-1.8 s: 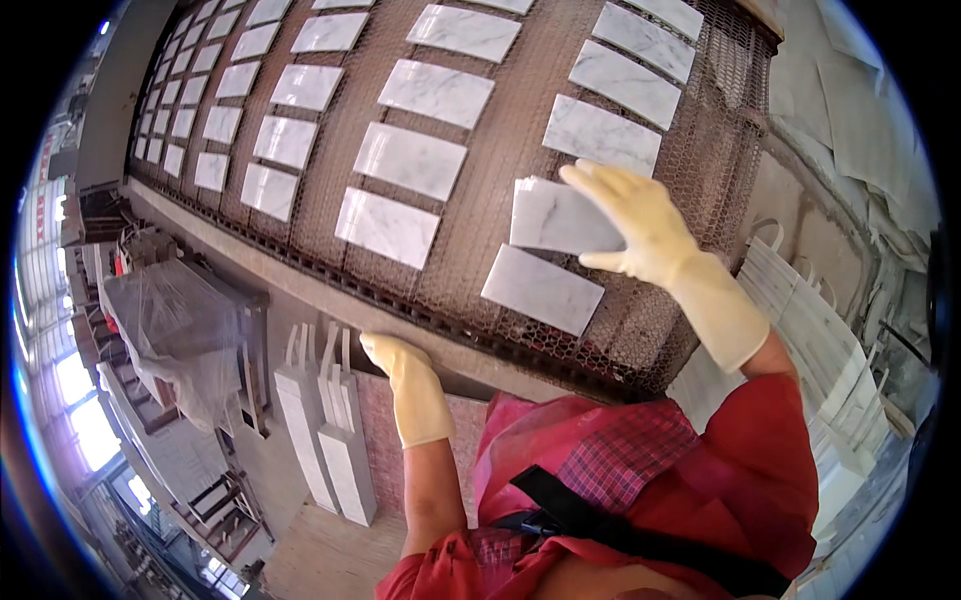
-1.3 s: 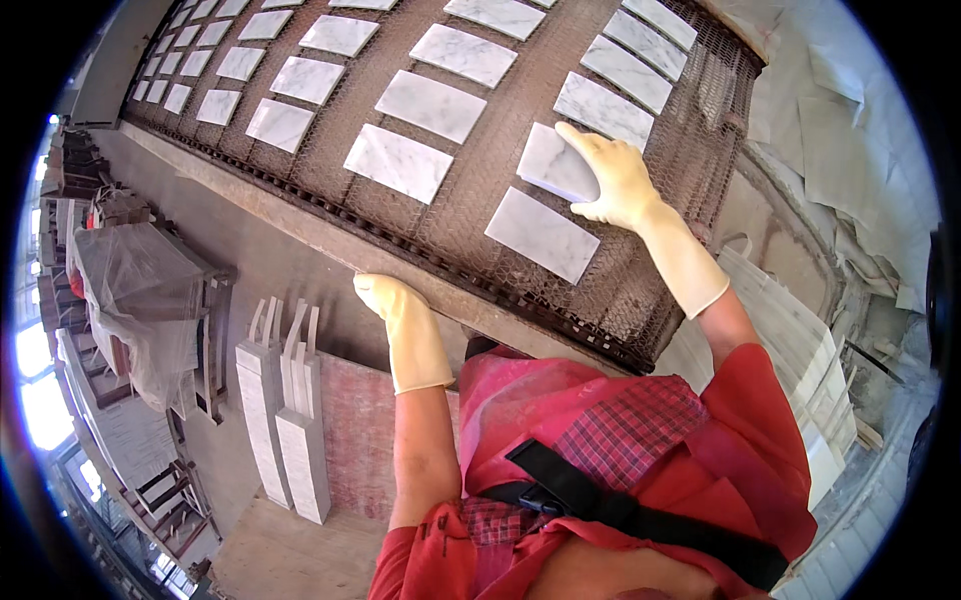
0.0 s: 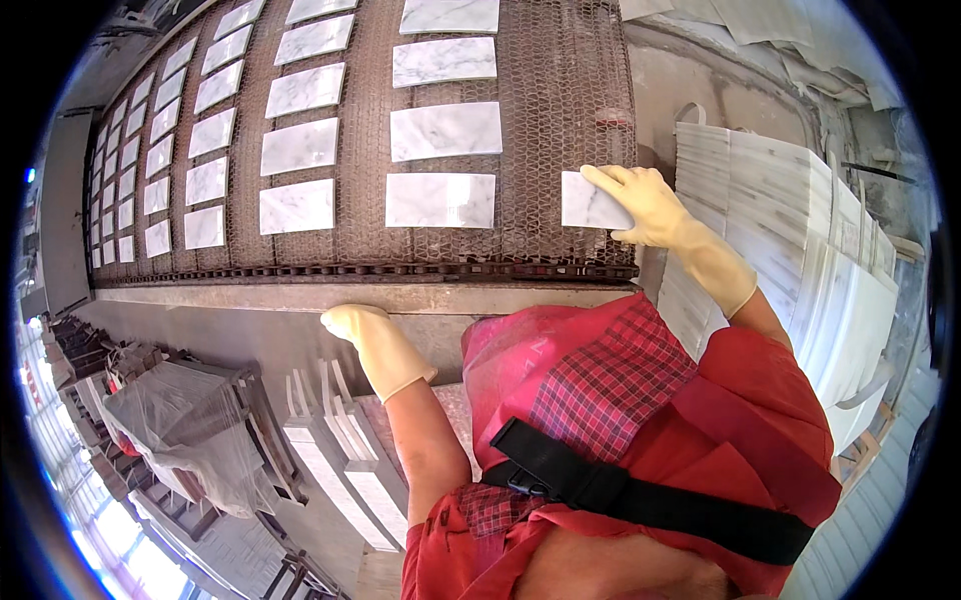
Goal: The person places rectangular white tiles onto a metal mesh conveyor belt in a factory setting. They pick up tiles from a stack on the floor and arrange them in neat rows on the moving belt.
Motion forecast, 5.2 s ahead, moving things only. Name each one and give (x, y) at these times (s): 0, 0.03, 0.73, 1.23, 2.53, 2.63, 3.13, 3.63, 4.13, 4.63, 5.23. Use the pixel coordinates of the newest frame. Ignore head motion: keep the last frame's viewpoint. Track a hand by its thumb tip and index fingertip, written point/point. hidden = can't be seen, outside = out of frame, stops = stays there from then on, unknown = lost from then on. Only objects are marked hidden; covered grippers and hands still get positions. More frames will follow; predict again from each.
small stack of white marble tiles: (601, 201) (601, 202) (605, 137) (604, 86) stops
white marble tile: hidden hidden hidden hidden (439, 137) (436, 131) (599, 34) (608, 45) stops
left hand: (322, 318)/(332, 310) (322, 318)/(332, 310) (327, 321)/(338, 312) (330, 317)/(342, 310) (343, 313)/(354, 296) (343, 315)/(353, 298) (341, 322)/(350, 310) (340, 323)/(350, 310) (347, 322)/(355, 308) (354, 320)/(361, 305) (357, 318)/(365, 303)
right hand: (622, 232)/(585, 170) (622, 232)/(585, 170) (625, 167)/(593, 106) (619, 115)/(596, 61) (471, 164)/(432, 106) (464, 161)/(434, 101) (623, 64)/(602, 14) (629, 69)/(605, 25) (472, 88)/(454, 49) (463, 89)/(447, 47) (447, 232)/(420, 196)

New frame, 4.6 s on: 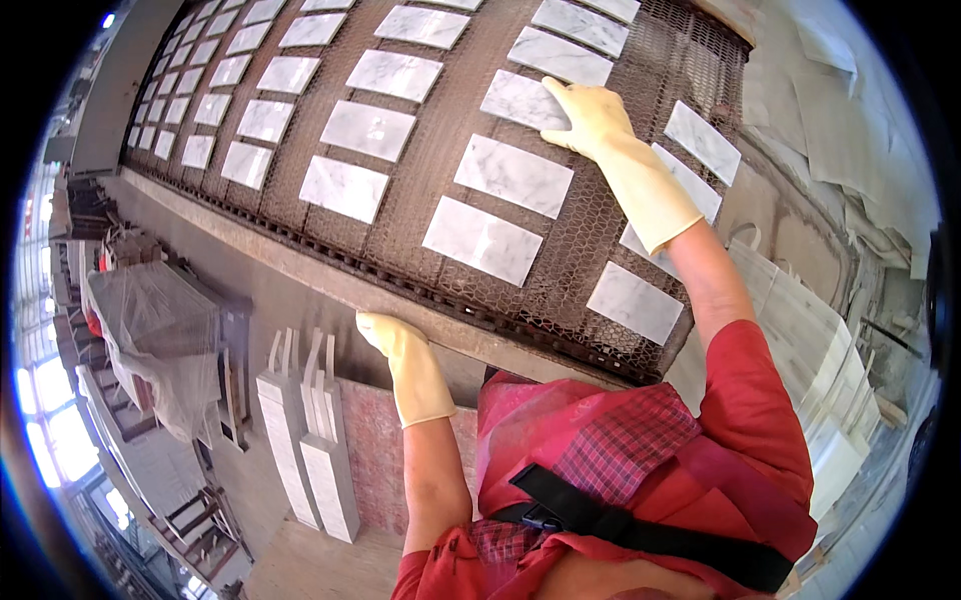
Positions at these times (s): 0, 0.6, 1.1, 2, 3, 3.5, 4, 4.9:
left hand: (359, 311)/(371, 298) (362, 310)/(375, 298) (354, 318)/(366, 308) (357, 314)/(367, 306) (401, 372)/(399, 373) (428, 372)/(418, 366) (431, 388)/(425, 384) (453, 394)/(453, 390)
right hand: (551, 132)/(550, 83) (482, 268)/(469, 222) (578, 216)/(583, 165) (672, 206)/(673, 157) (708, 169)/(712, 136) (708, 165)/(708, 133) (623, 320)/(622, 271) (603, 341)/(597, 310)

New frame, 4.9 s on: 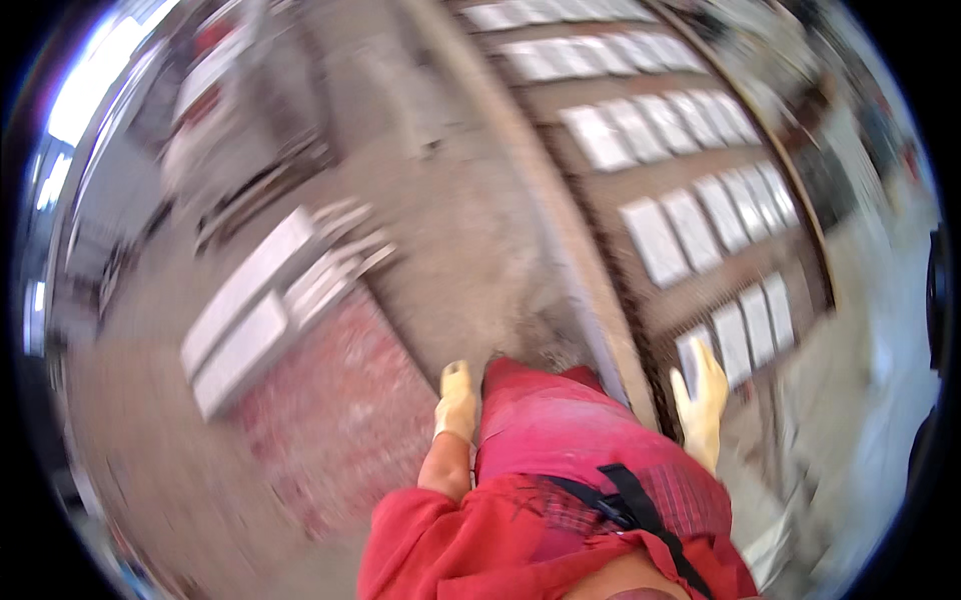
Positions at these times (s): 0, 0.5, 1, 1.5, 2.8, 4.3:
stack of white marble tiles: hidden hidden hidden (278, 309) (288, 310) (501, 233)
left hand: (462, 363)/(458, 362) (434, 408)/(436, 410) (377, 382)/(373, 392) (294, 312)/(276, 314) (300, 314)/(279, 320) (497, 237)/(495, 221)
right hand: (679, 370)/(697, 339) (569, 339)/(550, 301) (469, 290)/(446, 264) (406, 281)/(403, 268) (401, 273)/(407, 264) (502, 252)/(516, 221)

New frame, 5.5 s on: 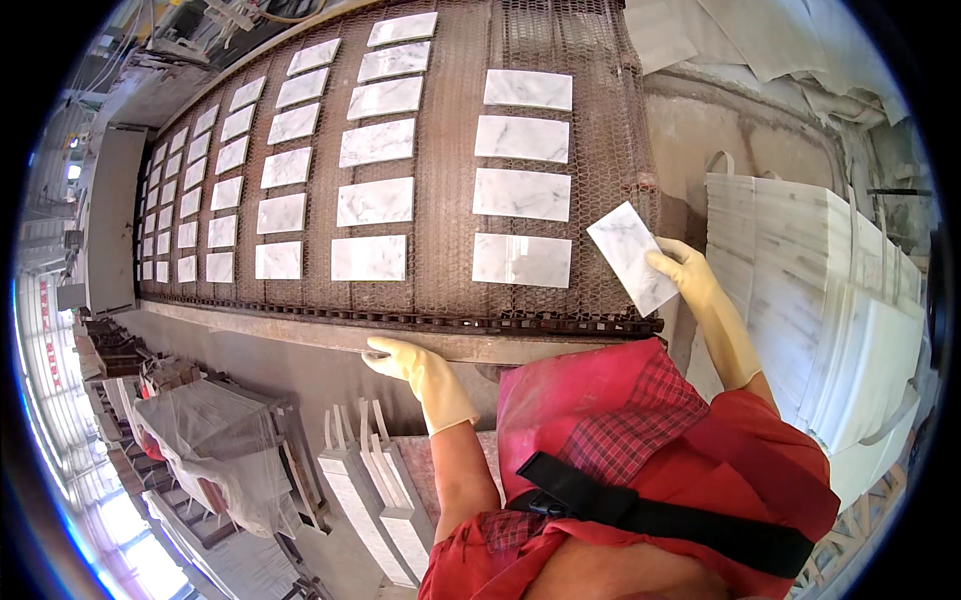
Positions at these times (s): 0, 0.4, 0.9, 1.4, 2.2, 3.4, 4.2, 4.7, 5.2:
pair of white marble tiles: hidden hidden (618, 243) (579, 100) (505, 36) (515, 22) stops
white marble tile: hidden hidden hidden hidden hidden hidden (613, 240) (643, 192) (644, 184)
left hand: (370, 339)/(367, 353) (373, 337)/(367, 354) (376, 333)/(368, 350) (378, 338)/(372, 358) (384, 357)/(377, 375) (394, 347)/(382, 355) (477, 439)/(477, 438) (477, 432)/(471, 430) (499, 420)/(491, 417)
right hand: (645, 258)/(645, 240) (636, 260)/(648, 224) (621, 284)/(632, 212) (590, 140)/(581, 65) (523, 57)/(490, 19) (634, 223)/(638, 173) (615, 274)/(617, 200) (657, 215)/(629, 156) (663, 209)/(619, 157)

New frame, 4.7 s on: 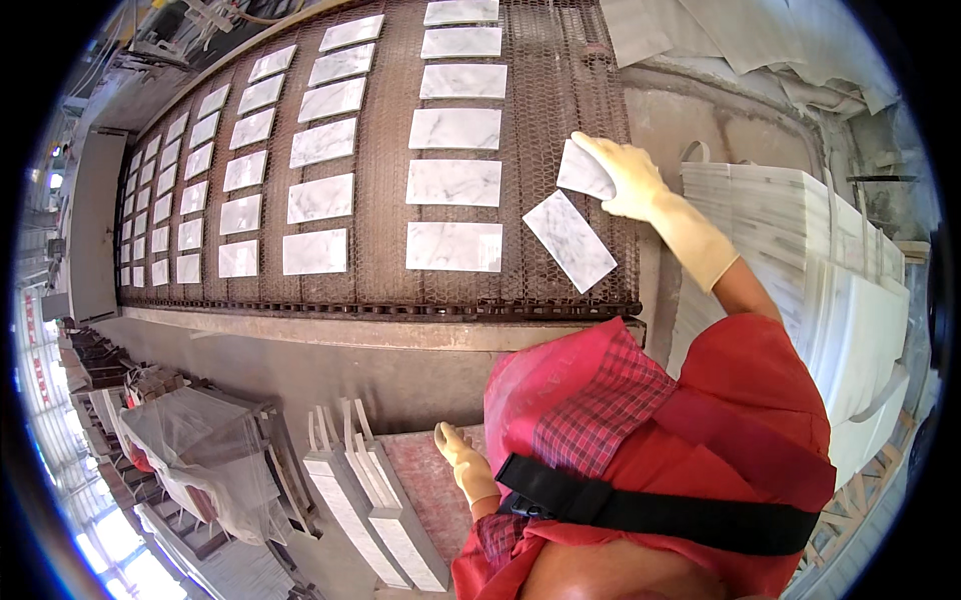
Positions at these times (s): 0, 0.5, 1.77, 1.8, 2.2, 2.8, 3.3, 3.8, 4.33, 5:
stack of white marble tiles: (569, 240) (569, 240) (569, 240) (569, 240) (569, 240) (555, 235) (584, 233) (592, 225) (593, 250) (590, 251)
left hand: (441, 423)/(438, 422) (463, 411)/(456, 409) (472, 417)/(465, 417) (473, 419)/(466, 419) (472, 403)/(465, 403) (470, 406)/(464, 404) (468, 413)/(464, 411) (474, 409)/(467, 405) stops
right hand: (610, 195)/(576, 135) (618, 189)/(568, 138) (599, 97)/(563, 53) (598, 95)/(561, 53) (603, 95)/(577, 58) (550, 271)/(553, 210) (602, 252)/(569, 196) (609, 248)/(568, 203) (609, 275)/(567, 233) (596, 202)/(569, 154)

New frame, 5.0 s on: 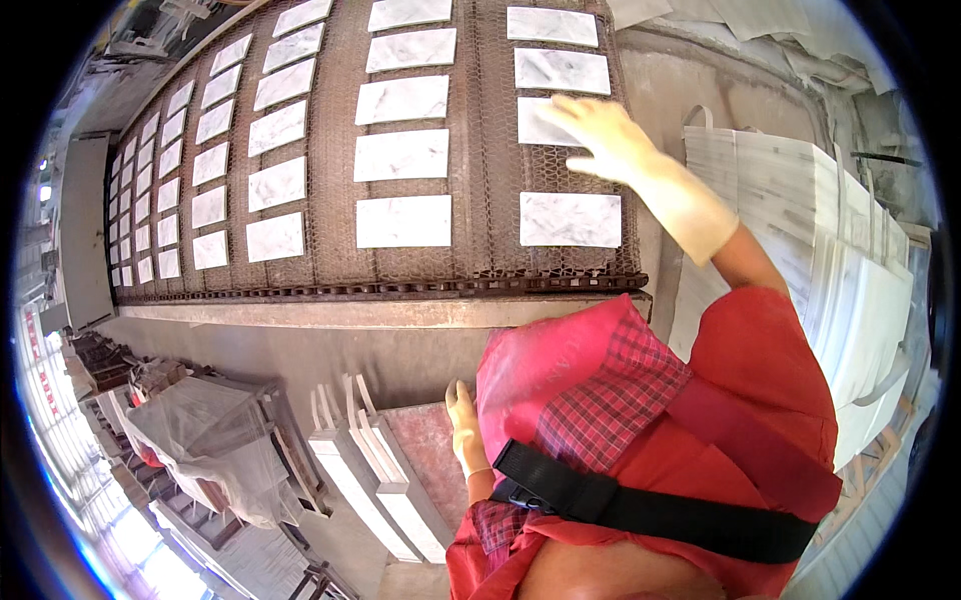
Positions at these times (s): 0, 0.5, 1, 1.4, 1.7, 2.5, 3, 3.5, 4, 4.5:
white marble tile: (562, 123) (560, 149) stops
white marble tile: (562, 70) (562, 70) (562, 70) (551, 74) (552, 97) stops
white marble tile: (551, 26) (551, 26) (551, 26) (551, 26) (551, 26) (538, 39) (542, 52) stops
white marble tile: (571, 219) (571, 219) (571, 219) (571, 219) (571, 219) (571, 219) (571, 219) (571, 219) (544, 188) (537, 15)
left hand: (458, 380)/(453, 376) (461, 385)/(456, 381) (470, 382)/(463, 379) (476, 390)/(470, 388) (480, 392)/(475, 390) (482, 388)/(476, 387) (476, 375)/(470, 372) (481, 379)/(474, 376) (483, 384)/(476, 383) (489, 394)/(481, 393)
right hand: (574, 163)/(539, 111) (574, 167)/(534, 117) (560, 131)/(527, 87) (563, 95)/(533, 50) (565, 123)/(534, 75) (552, 59)/(523, 18) (559, 72)/(530, 33) (564, 252)/(529, 199) (566, 222)/(519, 156) (559, 35)/outside

